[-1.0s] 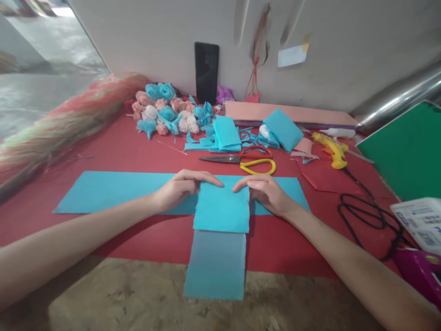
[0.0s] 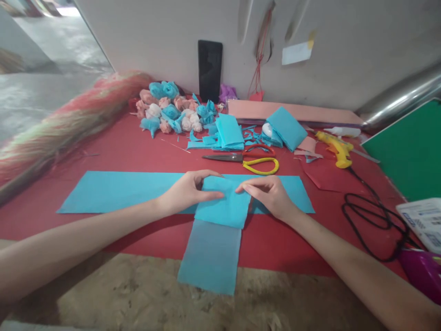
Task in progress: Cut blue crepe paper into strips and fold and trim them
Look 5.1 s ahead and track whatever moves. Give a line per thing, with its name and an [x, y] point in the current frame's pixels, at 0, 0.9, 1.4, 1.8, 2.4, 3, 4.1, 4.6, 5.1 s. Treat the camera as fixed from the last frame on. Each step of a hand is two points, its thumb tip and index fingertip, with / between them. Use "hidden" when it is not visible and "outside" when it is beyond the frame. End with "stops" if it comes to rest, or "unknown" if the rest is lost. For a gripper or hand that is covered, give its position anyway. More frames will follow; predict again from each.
folded blue crepe paper: [218, 225] [213, 236] [210, 234] [220, 236] [248, 235] [235, 247] [239, 216] [229, 196] [230, 189]
left hand: [227, 195]/[223, 184] [226, 195]/[229, 189] [224, 190]/[225, 187] [223, 195]/[226, 189] [223, 201]/[221, 214] [230, 207]/[213, 211] [232, 225]/[225, 225] [228, 198]/[226, 198] [224, 193]/[226, 189]
right hand: [241, 187]/[235, 195] [233, 192]/[226, 205] [255, 198]/[265, 215] [235, 192]/[238, 197] [233, 189]/[238, 195] [225, 198]/[229, 205] [248, 170]/[247, 170] [236, 201]/[245, 196] [239, 195]/[248, 196]

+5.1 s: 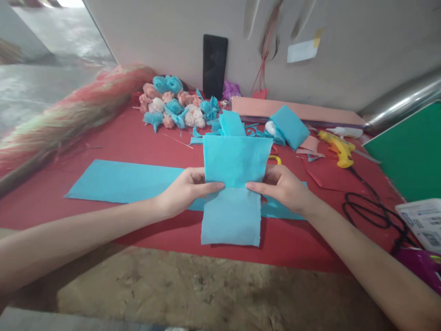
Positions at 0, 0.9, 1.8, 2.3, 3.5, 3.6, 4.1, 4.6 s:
folded blue crepe paper: [234, 184] [237, 212] [241, 233] [234, 238] [239, 220] [235, 220] [236, 227] [242, 233]
left hand: [228, 187]/[229, 184] [206, 197]/[229, 189] [234, 218]/[222, 221] [234, 220]/[206, 215] [233, 210]/[227, 216] [232, 207]/[228, 209] [229, 204]/[228, 196] [231, 207]/[234, 214]
right hand: [243, 189]/[252, 191] [252, 179]/[245, 193] [250, 203]/[244, 218] [252, 192]/[256, 211] [238, 190]/[248, 201] [236, 192]/[243, 203] [233, 192]/[239, 202] [233, 191]/[238, 203]

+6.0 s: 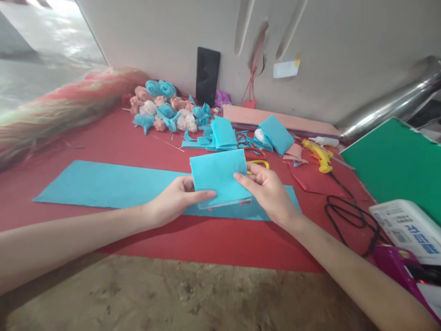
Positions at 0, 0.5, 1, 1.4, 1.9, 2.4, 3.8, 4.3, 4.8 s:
folded blue crepe paper: [220, 178] [219, 175] [224, 191] [228, 185] [218, 182] [219, 192] [209, 158] [205, 168] [176, 126]
left hand: [221, 194]/[218, 196] [219, 191]/[219, 197] [203, 165]/[216, 180] [217, 188]/[216, 192] [206, 170]/[202, 148] [217, 198]/[223, 180] [211, 179]/[200, 129] [218, 181]/[218, 178] [197, 144]/[191, 142]
right hand: [232, 173]/[228, 173] [237, 192]/[238, 190] [252, 181]/[232, 180] [258, 163]/[245, 150] [228, 185]/[232, 190] [236, 171]/[236, 177] [231, 172]/[241, 161] [229, 173]/[236, 164] [235, 187]/[227, 173]

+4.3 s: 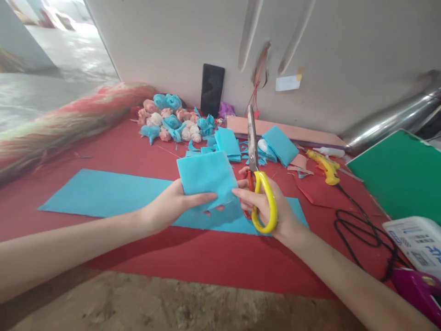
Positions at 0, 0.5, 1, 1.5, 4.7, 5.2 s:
folded blue crepe paper: [208, 180] [181, 140] [184, 145] [187, 151] stops
scissors with yellow and red handles: [256, 173] [255, 184] [249, 198] [249, 199] hidden [249, 199]
left hand: [222, 194]/[222, 190] [201, 157]/[195, 155] [204, 162]/[199, 161] [209, 169]/[204, 168] [209, 170]/[204, 168] [206, 168]/[202, 165]
right hand: [233, 186]/[240, 176] [239, 200]/[230, 186] [245, 211]/[232, 204] [242, 209]/[229, 203] unknown

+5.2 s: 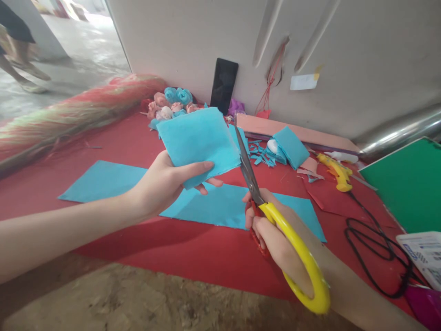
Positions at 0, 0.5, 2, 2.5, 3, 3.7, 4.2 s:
folded blue crepe paper: [198, 145] [199, 145] [198, 147] [194, 139] [217, 203] [228, 187] [184, 118]
scissors with yellow and red handles: [259, 200] [257, 201] [260, 203] [267, 195] [278, 178] [296, 180] [273, 192]
left hand: [219, 166]/[214, 162] [220, 166]/[214, 162] [218, 165]/[214, 161] [215, 158]/[211, 154] [212, 192]/[238, 180] [231, 192]/[234, 194] [193, 129]/[199, 121]
right hand: [252, 217]/[242, 204] [251, 218]/[241, 207] [252, 212]/[242, 213] [256, 202]/[249, 200] [246, 195]/[251, 184] [253, 191]/[263, 178] [253, 204]/[251, 188]

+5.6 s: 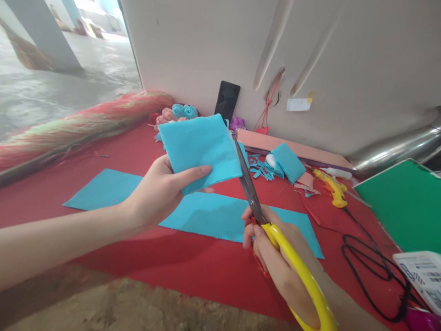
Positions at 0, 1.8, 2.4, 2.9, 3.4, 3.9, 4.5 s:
left hand: [217, 169]/[211, 166] [214, 167]/[211, 168] [218, 171]/[213, 170] [216, 169]/[211, 167] [219, 172]/[214, 174] [217, 174]/[216, 173] [219, 176]/[214, 177]

